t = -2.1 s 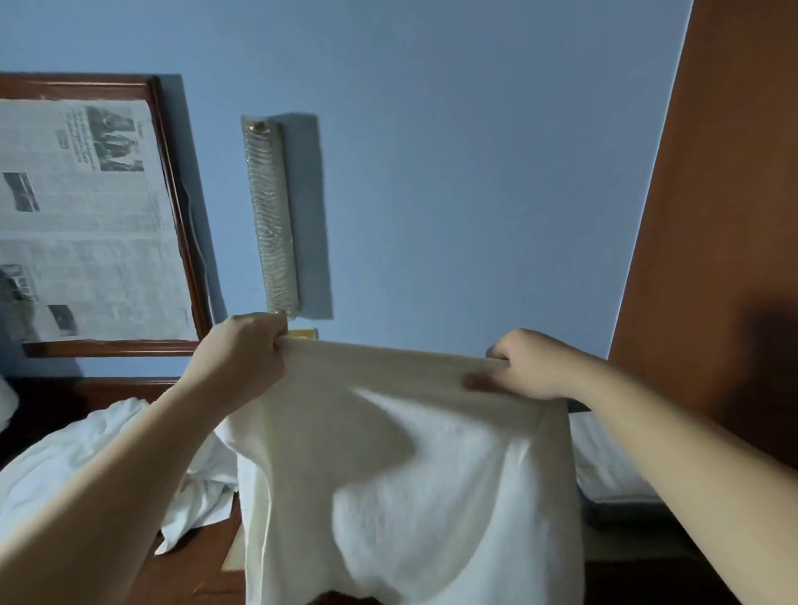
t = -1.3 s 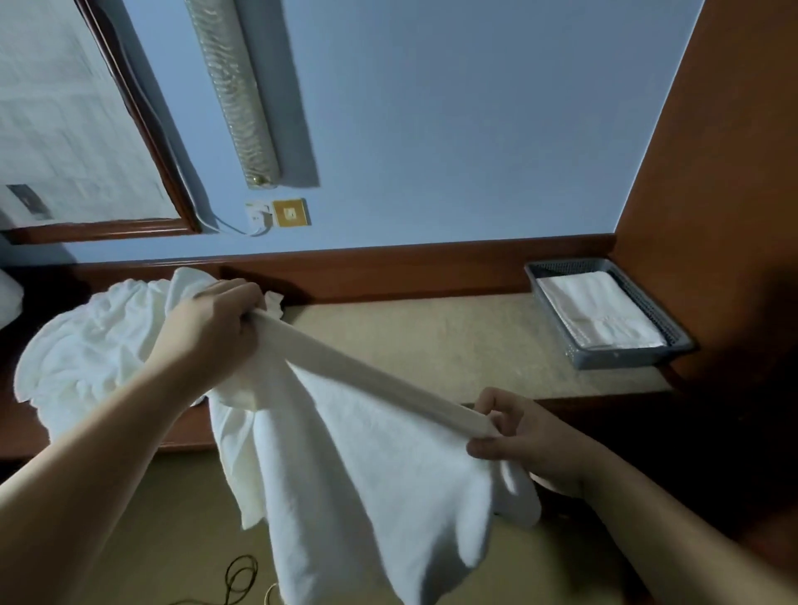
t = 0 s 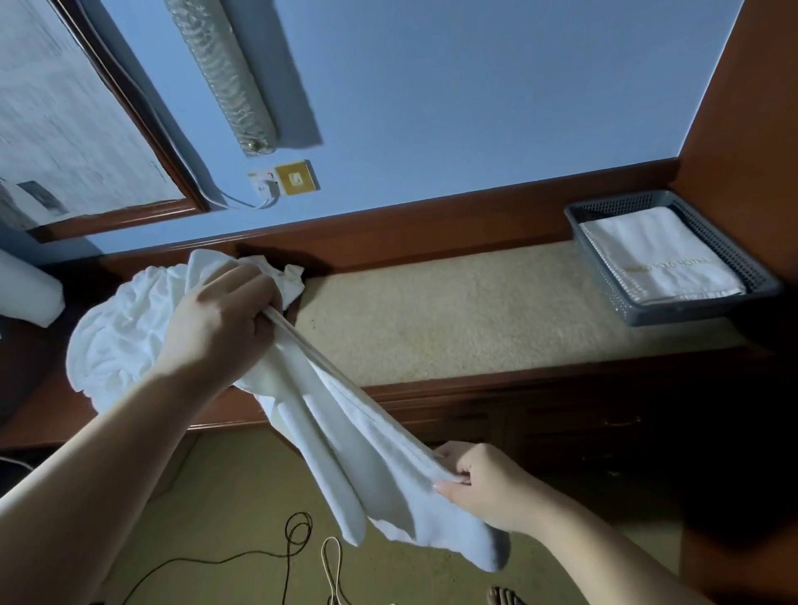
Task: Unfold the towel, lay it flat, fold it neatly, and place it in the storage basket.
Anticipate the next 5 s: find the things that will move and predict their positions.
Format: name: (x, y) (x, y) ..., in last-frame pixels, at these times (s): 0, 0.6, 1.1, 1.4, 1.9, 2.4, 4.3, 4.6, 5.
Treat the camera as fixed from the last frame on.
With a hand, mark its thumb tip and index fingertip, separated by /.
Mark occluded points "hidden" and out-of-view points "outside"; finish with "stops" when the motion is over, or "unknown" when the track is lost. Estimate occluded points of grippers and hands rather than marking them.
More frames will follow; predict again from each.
white towel: (362, 449) (362, 427) (404, 427) (430, 413) (418, 400) (448, 388) (435, 326) stops
left hand: (240, 300)/(266, 310) (243, 299)/(262, 308) (213, 357)/(237, 338) (244, 361)/(252, 353) (270, 328)/(265, 331) (244, 320)/(255, 311) unknown
right hand: (434, 484)/(475, 495) (449, 463)/(490, 479) (496, 383)/(516, 389) (526, 356)/(559, 347) (562, 313)/(578, 304) (565, 285)/(602, 267) (512, 233)/(523, 233) (516, 243)/(525, 245) (507, 242)/(523, 242)

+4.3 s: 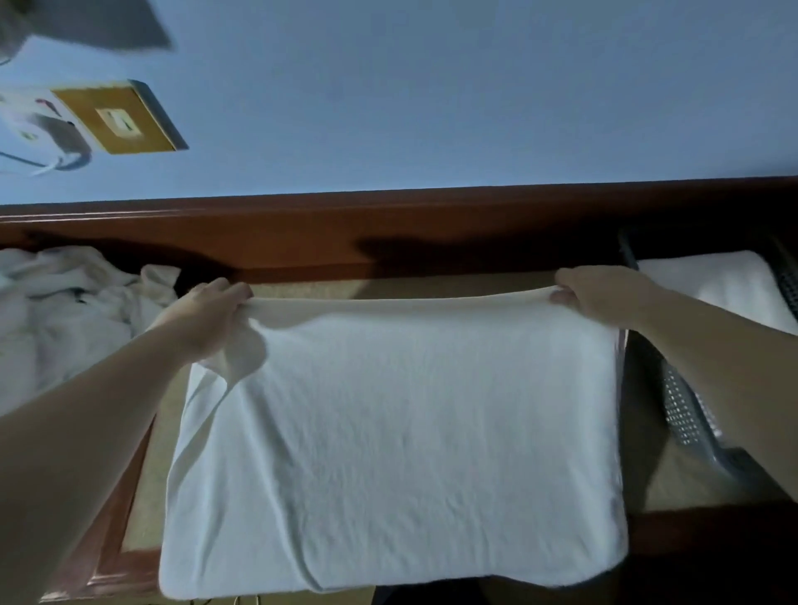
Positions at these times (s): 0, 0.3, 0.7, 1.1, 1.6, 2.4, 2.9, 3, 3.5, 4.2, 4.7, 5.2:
white towel: (405, 443) (403, 434) (399, 411) (400, 394) (391, 388) (374, 386) (398, 399) (408, 401) (390, 406) (392, 391) (404, 389) (408, 397)
right hand: (552, 295)/(570, 297) (541, 288)/(553, 291) (518, 265)/(539, 264) (515, 259)/(537, 268) (471, 272)/(505, 253) (352, 318)/(396, 271) (350, 317)/(391, 270) (351, 318)/(392, 274) (452, 327)/(460, 303) (527, 266)/(536, 275) (541, 335)/(545, 339) (556, 361)/(545, 371)

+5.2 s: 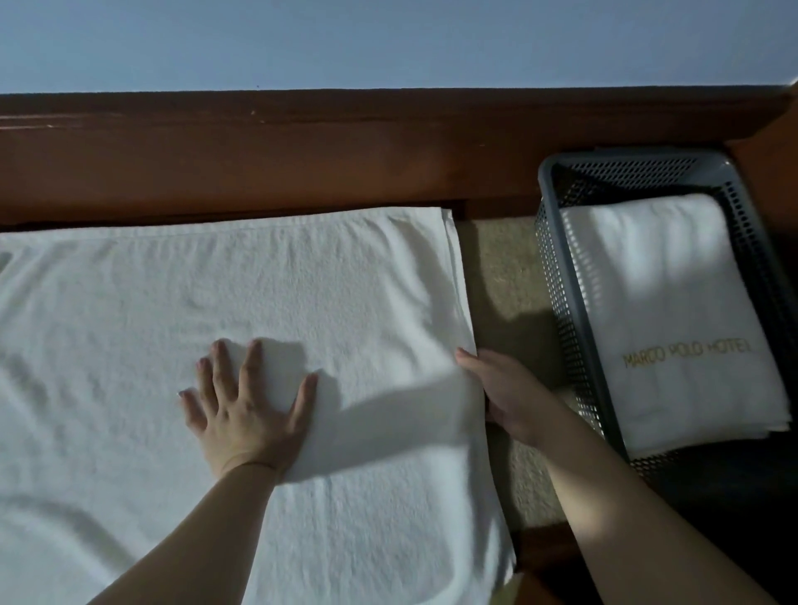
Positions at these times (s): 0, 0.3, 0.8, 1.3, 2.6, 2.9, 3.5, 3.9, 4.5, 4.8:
white towel: (237, 418) (236, 422) (226, 440) (235, 447) (230, 473) (227, 459) (232, 461) (225, 485) (220, 510) (228, 529)
left hand: (312, 377)/(253, 340) (315, 378)/(254, 342) (306, 390)/(257, 347) (487, 512)/(456, 431) (494, 510)/(448, 504) (463, 501)/(450, 508) (486, 541)/(491, 481) outside/(387, 539) outside/(386, 537) outside/(387, 540)
right hand: (452, 351)/(442, 360) (484, 366)/(468, 379) (480, 385)/(482, 381) (501, 418)/(494, 424) (471, 568)/(480, 569) (499, 588)/(514, 604) outside outside/(519, 592) outside outside

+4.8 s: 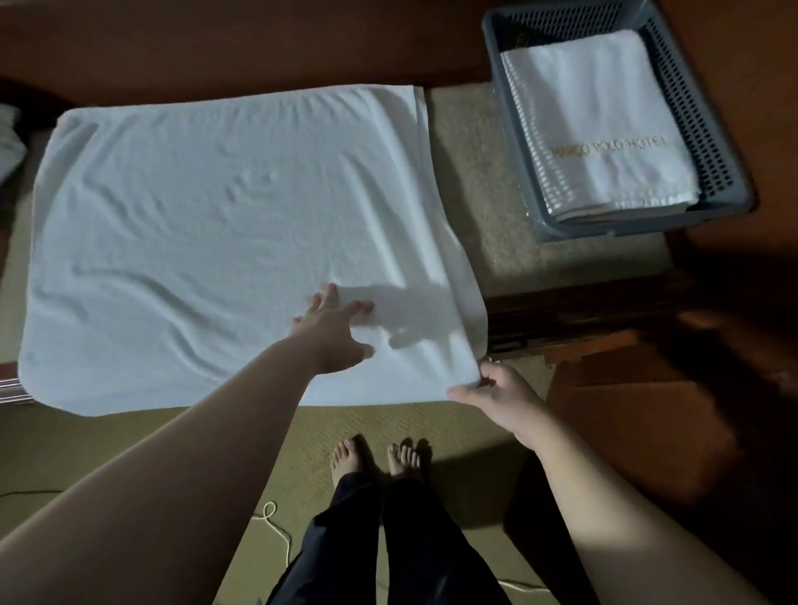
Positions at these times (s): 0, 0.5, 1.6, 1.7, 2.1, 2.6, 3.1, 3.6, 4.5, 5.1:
white towel: (249, 247) (251, 246) (237, 232) (233, 231) (240, 229) (257, 229) (267, 233) (265, 232) (264, 247) (265, 236)
left hand: (372, 350)/(369, 299) (372, 352)/(371, 300) (368, 353)/(368, 296) (366, 354)/(367, 294) (359, 280)/(342, 254) (358, 266)/(318, 230) (358, 265)/(316, 230) (359, 264)/(317, 230) (349, 266)/(319, 233) (322, 289)/(298, 263)
right hand: (448, 391)/(452, 375) (485, 405)/(498, 411) (402, 205)/(410, 209) (399, 182)/(410, 185) (396, 127)/(410, 133) (419, 92)/(407, 89) (431, 97)/(433, 96) (419, 101)/(428, 101) (428, 112)/(433, 109) (416, 159)/(429, 167)

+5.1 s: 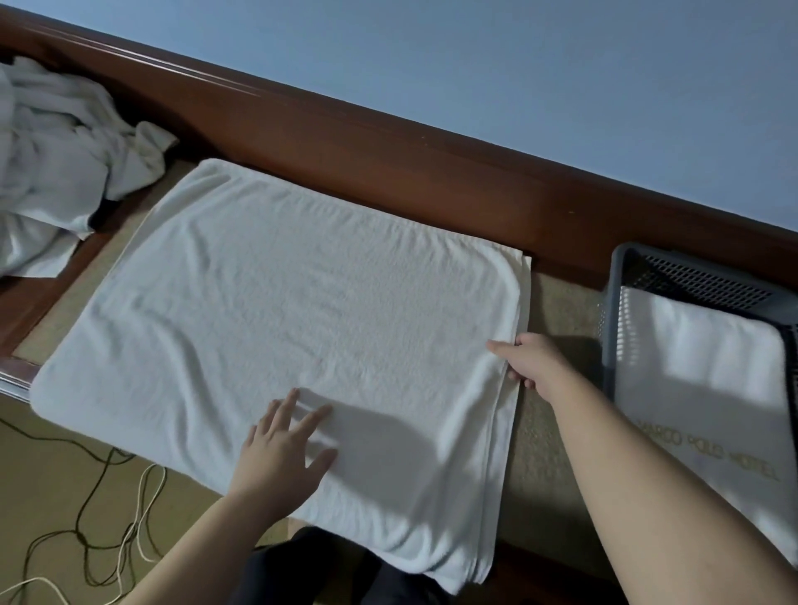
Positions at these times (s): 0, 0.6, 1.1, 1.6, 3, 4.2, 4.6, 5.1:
white towel: (309, 359) (322, 347) (285, 339) (286, 347) (259, 315) (330, 393) (335, 388) (334, 381)
left hand: (335, 445)/(326, 398) (143, 381)/(129, 342) (110, 376)/(108, 349) (112, 339)/(96, 314) (195, 186)/(194, 183) (338, 218)/(344, 219) (329, 322)/(369, 353) (357, 269)/(371, 262)
right hand: (490, 347)/(500, 357) (481, 450)/(497, 457) (490, 484)/(499, 486) (468, 545)/(490, 547) (80, 374)/(99, 357) (246, 523)/(251, 519) (232, 509)/(245, 512) (246, 548)/(239, 542)

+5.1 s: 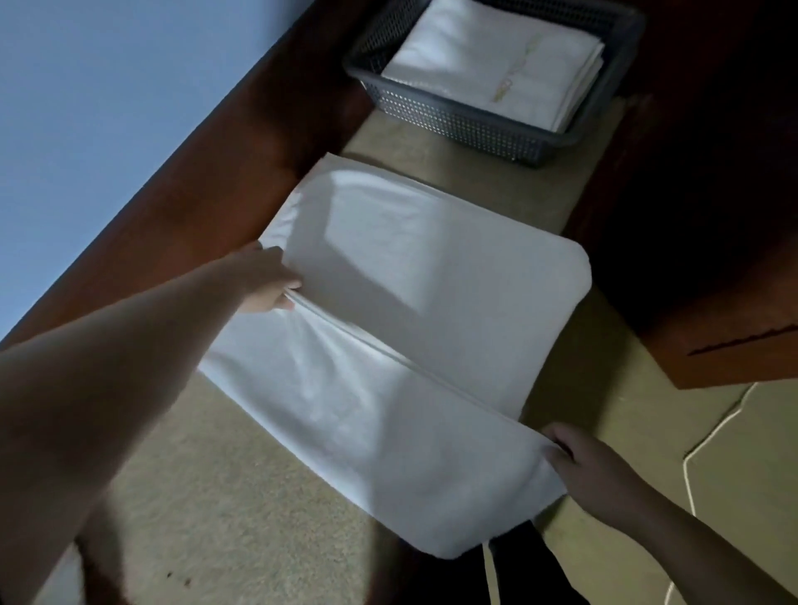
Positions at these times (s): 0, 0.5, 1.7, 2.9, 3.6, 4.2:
white towel: (405, 343) (394, 335) (395, 329) (390, 321) stops
left hand: (293, 302)/(289, 290) (252, 260)/(245, 253) (323, 294)/(322, 287) (260, 257)/(265, 252) (247, 234)/(252, 239) (259, 242)/(267, 227)
right hand: (545, 447)/(538, 454) (549, 405)/(544, 412) (512, 379)/(520, 382) (534, 376)/(540, 392) (546, 369)/(556, 387) (544, 383)/(543, 386)

